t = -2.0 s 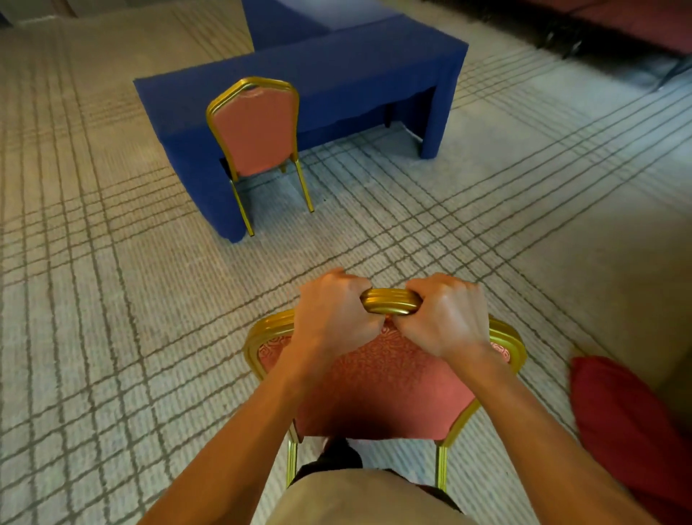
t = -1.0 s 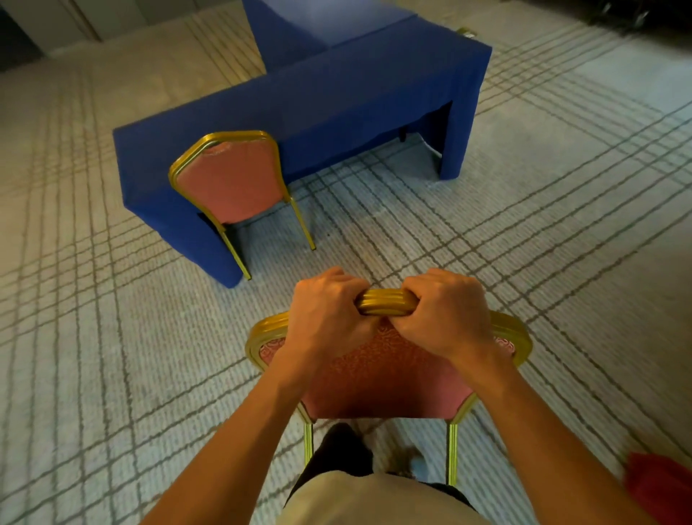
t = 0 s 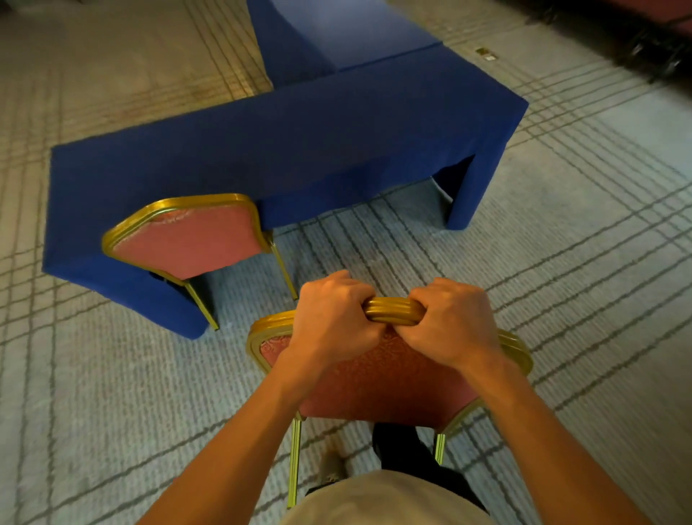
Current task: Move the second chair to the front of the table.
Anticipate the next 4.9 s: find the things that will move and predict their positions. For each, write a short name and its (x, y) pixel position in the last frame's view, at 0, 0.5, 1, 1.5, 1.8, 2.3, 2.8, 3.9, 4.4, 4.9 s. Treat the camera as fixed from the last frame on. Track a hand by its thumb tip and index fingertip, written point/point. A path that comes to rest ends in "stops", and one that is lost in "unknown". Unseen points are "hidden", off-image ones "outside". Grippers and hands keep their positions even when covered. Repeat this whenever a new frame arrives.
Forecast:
orange banquet chair with gold frame: (384, 373) (436, 234) (391, 162) (352, 104) (345, 81) (338, 66) (341, 69) (339, 113) (338, 116) (334, 119)
left hand: (378, 312)/(358, 316) (399, 222)/(385, 224) (369, 166)/(358, 166) (340, 123)/(330, 121) (332, 103)/(323, 107) (324, 96)/(314, 99) (327, 101)/(321, 102) (337, 148)/(330, 146) (337, 151)/(330, 149) (338, 157)/(326, 154)
right hand: (394, 311)/(419, 317) (410, 223)/(431, 220) (380, 161)/(398, 165) (349, 117)/(366, 119) (340, 106)/(356, 102) (327, 92)/(343, 91) (331, 101)/(342, 98) (344, 149)/(345, 143) (345, 150)/(347, 144) (342, 152)/(338, 148)

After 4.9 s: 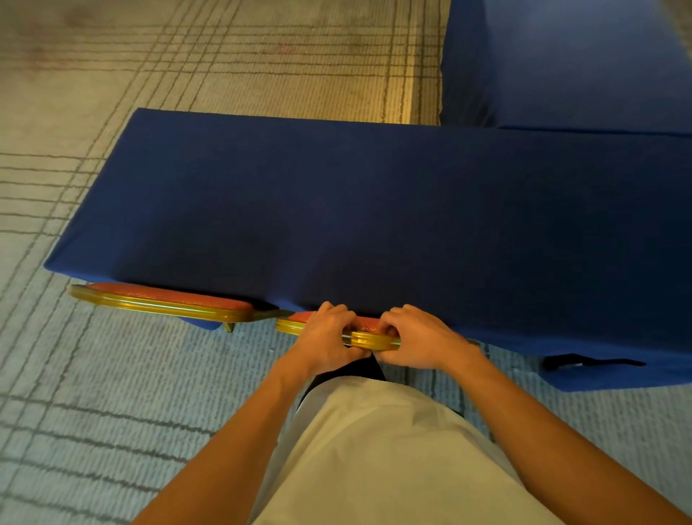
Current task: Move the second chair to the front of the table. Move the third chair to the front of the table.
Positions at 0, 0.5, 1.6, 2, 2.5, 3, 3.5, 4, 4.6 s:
orange banquet chair with gold frame: (370, 333) (309, 339) outside hidden hidden hidden hidden hidden hidden
left hand: (370, 349)/(357, 334) (321, 329)/(320, 316) outside outside outside outside unknown
right hand: (375, 354)/(379, 337) (335, 322)/(331, 322) outside outside outside outside outside unknown

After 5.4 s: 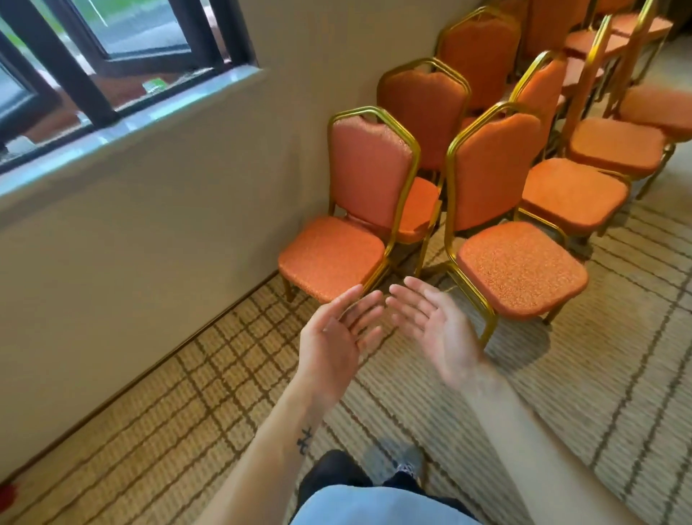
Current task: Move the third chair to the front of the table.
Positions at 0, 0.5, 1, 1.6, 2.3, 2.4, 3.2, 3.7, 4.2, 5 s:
orange banquet chair with gold frame: (503, 227) (503, 227) (503, 227) (503, 227) (503, 227) (503, 227) (504, 244) (534, 272) (552, 293) (585, 294)
left hand: (347, 299)/(367, 290) (377, 168)/(391, 171) (428, 115)/(442, 119) (471, 77)/(481, 83) (483, 84)/(487, 95) (485, 89)/(488, 99) (513, 90)/(519, 98) (594, 117)/(614, 117) outside outside
right hand: (425, 288)/(404, 281) (428, 165)/(414, 167) (487, 120)/(475, 121) (530, 88)/(515, 92) (511, 94)/(504, 102) (508, 98)/(501, 105) (527, 108)/(521, 110) (595, 119)/(605, 124) (681, 155)/outside outside

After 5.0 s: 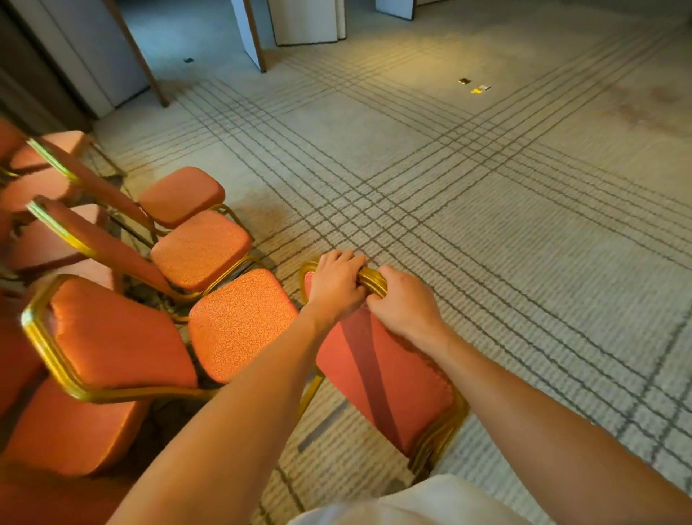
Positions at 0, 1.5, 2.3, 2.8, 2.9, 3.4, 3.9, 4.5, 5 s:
orange banquet chair with gold frame: (381, 368) (428, 346) (441, 354) (455, 384) (462, 393) (545, 447) (643, 473) outside outside
left hand: (360, 285)/(361, 275) (436, 253)/(425, 251) (472, 261)/(458, 260) (519, 311)/(495, 302) (544, 325)/(519, 315) (672, 384)/(646, 354) outside outside outside
right hand: (372, 294)/(379, 290) (445, 249)/(464, 260) (491, 271)/(508, 278) (536, 328)/(553, 351) (560, 344)/(576, 369) outside outside outside outside

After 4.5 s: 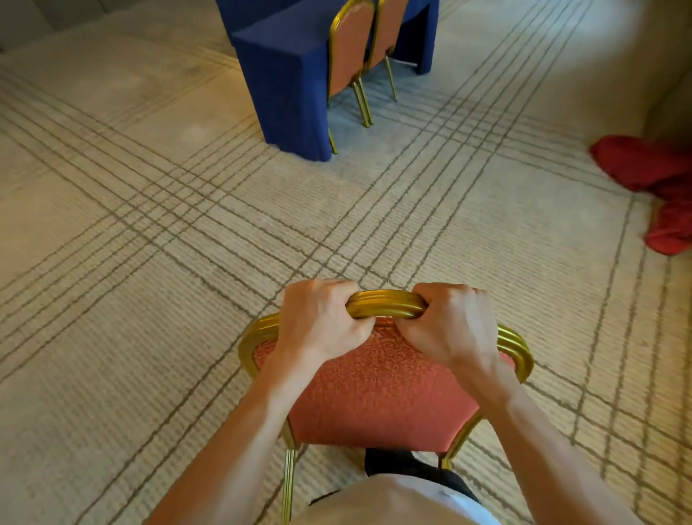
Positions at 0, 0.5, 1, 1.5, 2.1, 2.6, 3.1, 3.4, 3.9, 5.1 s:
orange banquet chair with gold frame: (381, 384) (433, 242) (438, 142) (457, 92) (484, 44) (480, 17) outside outside outside outside
left hand: (368, 309)/(345, 312) (418, 196)/(402, 196) (431, 116)/(420, 111) (453, 71)/(445, 66) (477, 29)/(472, 20) (476, 6)/outside outside outside outside outside
right hand: (397, 310)/(423, 315) (443, 195)/(470, 197) (452, 106)/(470, 108) (471, 64)/(488, 68) (490, 25)/(507, 29) (486, 0)/(497, 3) outside outside outside outside

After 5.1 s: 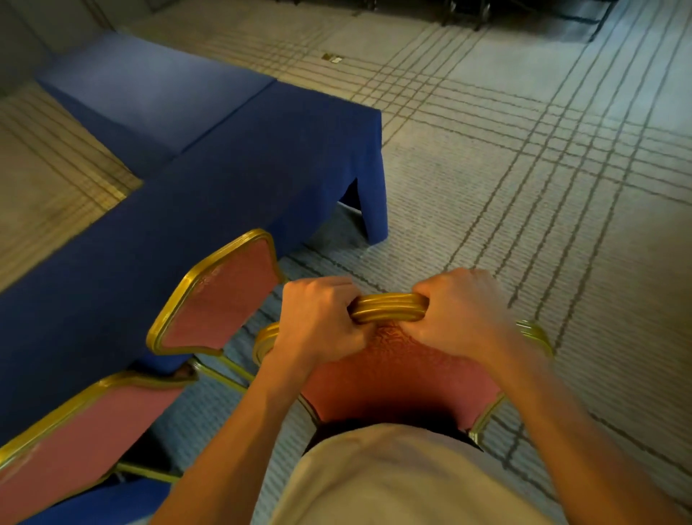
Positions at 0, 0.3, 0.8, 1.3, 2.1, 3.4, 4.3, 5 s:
orange banquet chair with gold frame: (395, 373) (397, 288) (355, 197) (344, 150) (331, 104) (306, 126) (312, 148) (318, 154)
left hand: (369, 313)/(348, 316) (370, 255)/(351, 254) (339, 175)/(323, 177) (324, 132)/(316, 138) (310, 109)/(303, 104) (293, 128)/(286, 128) (311, 148)/(299, 155) (316, 157)/(304, 165)
right hand: (393, 309)/(427, 313) (389, 251)/(412, 250) (352, 169)/(375, 163) (338, 129)/(356, 125) (319, 90)/(334, 83) (297, 118)/(306, 111) (318, 145)/(319, 143) (326, 148)/(324, 149)

